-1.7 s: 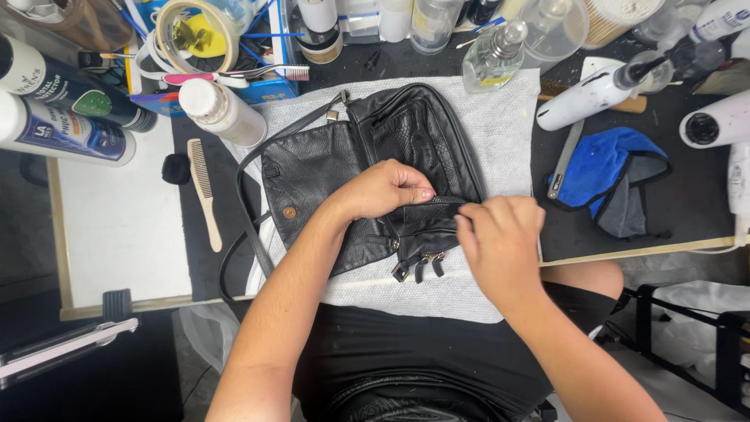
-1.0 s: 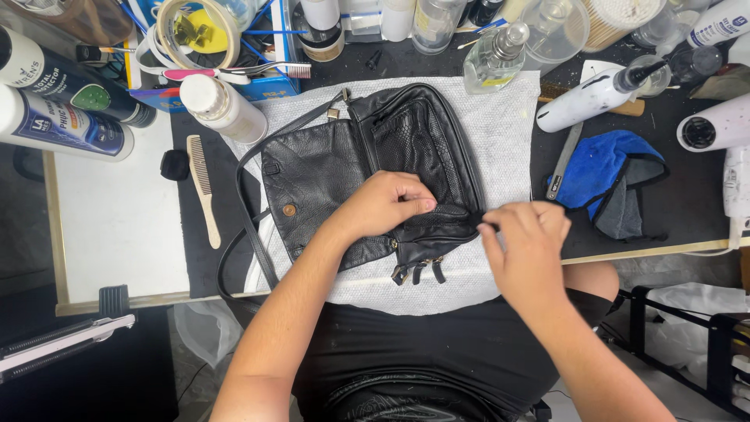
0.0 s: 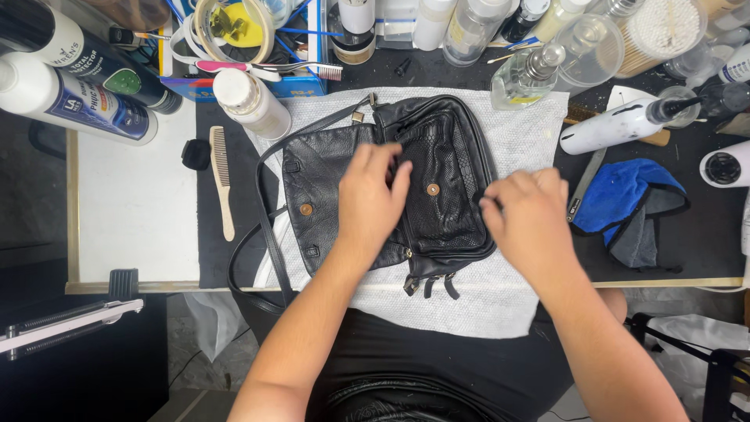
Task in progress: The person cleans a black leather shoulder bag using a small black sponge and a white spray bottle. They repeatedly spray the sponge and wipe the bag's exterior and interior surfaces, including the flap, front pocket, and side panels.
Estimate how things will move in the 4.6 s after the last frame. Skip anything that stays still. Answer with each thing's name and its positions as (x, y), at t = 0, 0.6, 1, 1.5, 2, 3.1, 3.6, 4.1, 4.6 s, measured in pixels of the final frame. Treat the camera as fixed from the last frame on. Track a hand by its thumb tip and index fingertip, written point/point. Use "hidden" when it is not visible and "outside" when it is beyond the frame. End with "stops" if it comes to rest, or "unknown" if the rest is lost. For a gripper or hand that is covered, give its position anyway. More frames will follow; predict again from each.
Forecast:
black leather shoulder bag: (404, 188) (395, 189) (398, 186) (398, 186) (398, 190) (400, 192) (403, 191) (394, 192) (385, 193)
small black sponge: hidden (404, 121) hidden hidden hidden hidden (497, 128) (522, 202) (513, 180)
left hand: (410, 167)/(401, 151) (400, 150)/(400, 140) (399, 164)/(405, 136) (399, 167)/(406, 138) (397, 167)/(406, 141) (399, 164)/(399, 140) (428, 189)/(402, 151) (420, 195)/(437, 156) (481, 217)/(465, 211)
right hand: (486, 203)/(492, 194) (410, 122)/(411, 115) (433, 107)/(429, 101) (424, 108)/(423, 101) (437, 107)/(435, 102) (438, 110)/(438, 101) (500, 136)/(499, 121) (529, 206)/(522, 193) (520, 189)/(519, 177)

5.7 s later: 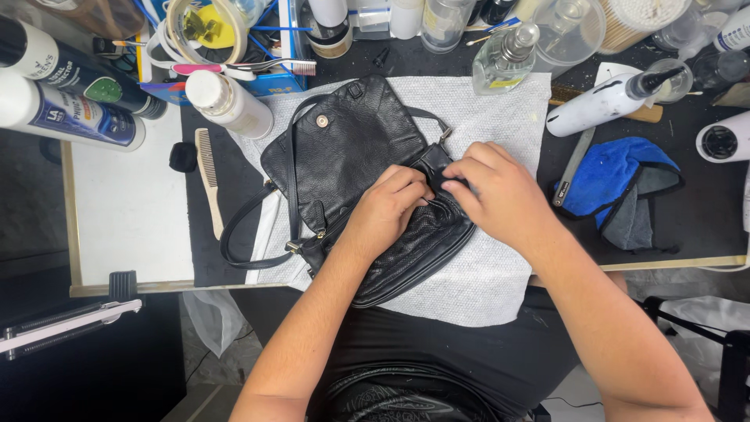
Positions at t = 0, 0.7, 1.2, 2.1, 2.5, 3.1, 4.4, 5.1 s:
small black sponge: (443, 177) hidden hidden (471, 230) (495, 233) (499, 221) (444, 242) (454, 220)
left hand: (427, 203)/(427, 196) (427, 199)/(415, 200) (428, 196)/(419, 197) (427, 194)/(425, 190) (418, 204)/(403, 179) (432, 208)/(408, 206) (418, 174)/(431, 182) (415, 171)/(430, 177)
right hand: (448, 190)/(452, 177) (463, 209)/(462, 202) (443, 189)/(440, 183) (474, 243)/(475, 232) (501, 240)/(497, 226) (505, 226)/(501, 210) (444, 248)/(444, 239) (470, 221)/(456, 218)

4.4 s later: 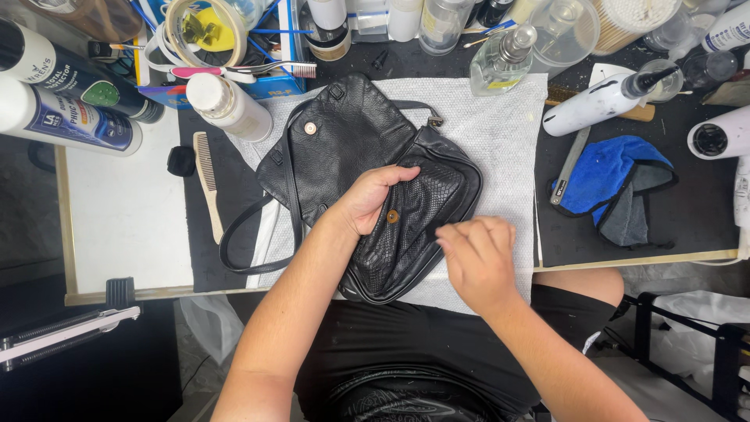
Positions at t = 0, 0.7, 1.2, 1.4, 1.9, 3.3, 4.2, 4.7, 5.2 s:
black leather shoulder bag: (373, 188) (370, 187) (370, 187) (374, 182) (369, 186) (372, 188) (376, 188) (395, 214) (394, 214)
small black sponge: (441, 234) (450, 213) (465, 210) (471, 209) (452, 224) (493, 195) (500, 160) (509, 165) (495, 168)
left hand: (412, 169)/(426, 176) (410, 166)/(425, 171) (394, 198)/(383, 170) (377, 208)/(377, 192) (434, 296)/(409, 229) (356, 180)/(352, 166) (295, 183)/(278, 150) (369, 282)/(377, 271) (328, 261)/(326, 239)
right hand: (440, 240)/(441, 231) (466, 213)/(452, 211) (423, 264)/(411, 261) (488, 210)/(475, 208) (465, 231)/(460, 224) (499, 202)/(506, 192) (511, 165)/(515, 158) (517, 174)/(522, 163) (503, 174)/(512, 169)

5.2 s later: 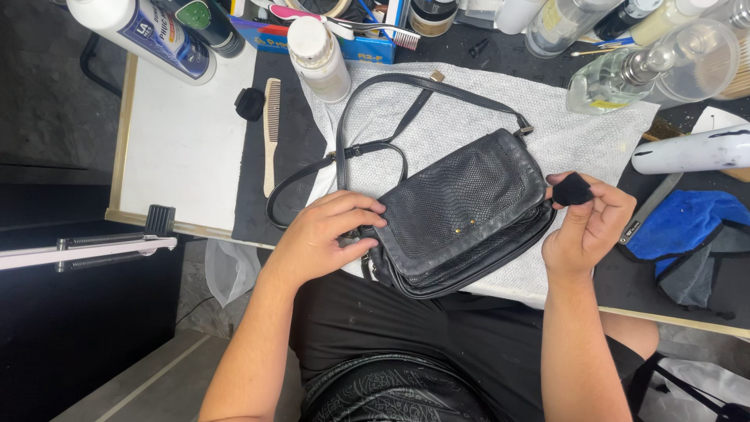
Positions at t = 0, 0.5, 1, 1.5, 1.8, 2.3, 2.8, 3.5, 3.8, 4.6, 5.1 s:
black leather shoulder bag: (457, 215) (441, 194) (437, 177) (436, 176) (439, 180) (436, 180) (443, 190) (450, 203) (451, 206) (479, 212) (465, 217)
small black sponge: (572, 190) (586, 186) (590, 197) (582, 193) (566, 189) (474, 180) (523, 231) (548, 144) (555, 160) (576, 207) (562, 180)
left hand: (375, 247)/(380, 224) (358, 174)/(354, 187) (350, 164)/(327, 162) (462, 235)/(440, 183) (470, 229)/(450, 199) (445, 200)/(452, 189) (439, 204)/(441, 179) (359, 214)/(331, 192) (421, 166)/(415, 118) (489, 160)/(440, 132) (425, 195)/(372, 146)
right hand: (582, 198)/(590, 195) (600, 192)/(601, 184) (604, 205)/(606, 198) (595, 201)/(596, 193) (577, 200)/(579, 188) (491, 181)/(492, 174) (533, 234)/(547, 222) (573, 143)/(574, 131) (471, 218)/(473, 211) (594, 198)/(605, 202) (582, 187)/(591, 178)

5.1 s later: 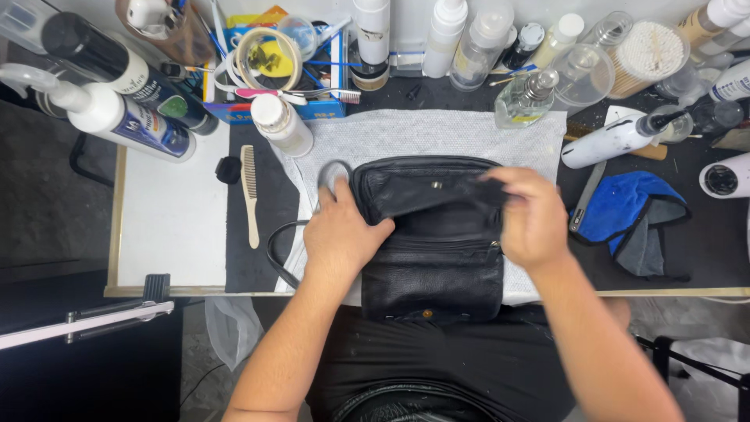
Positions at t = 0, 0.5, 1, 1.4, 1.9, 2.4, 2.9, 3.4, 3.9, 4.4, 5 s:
black leather shoulder bag: (430, 238) (439, 239) (429, 213) (443, 218) (443, 215) (443, 215) (446, 215) (449, 216) stops
small black sponge: (492, 191) (537, 209) (526, 116) (455, 213) (479, 219) (415, 244) (357, 180) (353, 183) (351, 181) (402, 209) (468, 236)
left hand: (392, 224)/(342, 192) (395, 190)/(394, 179) (353, 192)/(352, 186) (407, 220)/(399, 183) (413, 242)/(396, 213) (422, 262)/(409, 219) (356, 193)/(349, 174) (351, 192)/(350, 175) (350, 190)/(348, 173) (400, 219)/(389, 197) (470, 256)/(471, 218)
right hand: (510, 194)/(513, 185) (549, 217)/(549, 205) (541, 120)/(539, 121) (462, 216)/(464, 208) (488, 219)/(484, 209) (436, 248)/(432, 243) (447, 178)/(416, 169) (459, 198)/(433, 198) (468, 236)/(483, 197) (512, 282)/(531, 257) (597, 158)/(654, 132)

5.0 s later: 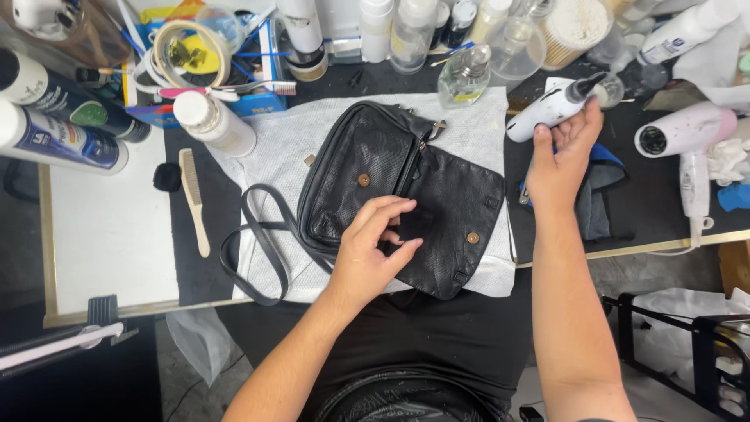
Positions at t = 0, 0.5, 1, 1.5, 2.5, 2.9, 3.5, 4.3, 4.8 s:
small black sponge: (415, 223) (407, 214) (401, 211) (402, 212) (399, 210) (397, 207) (394, 203) (393, 203) (399, 199)
white bottle with black nozzle: (551, 110) (518, 170) (494, 173) (481, 169) (477, 169) (477, 168) (484, 177) (479, 173) (530, 137)
left hand: (420, 243)/(416, 204) (416, 233)/(403, 184) (414, 228)/(398, 179) (416, 223)/(383, 206) (412, 220)/(379, 213) (412, 219)/(376, 213) (406, 213)/(370, 210) stops
right hand: (540, 131)/(591, 101) (515, 181)/(531, 146) (498, 176)/(474, 162) (484, 177)/(460, 162) (473, 182)/(453, 167) (477, 175)/(456, 164) (497, 184)/(474, 163) (489, 185)/(468, 161) (507, 147)/(544, 113)

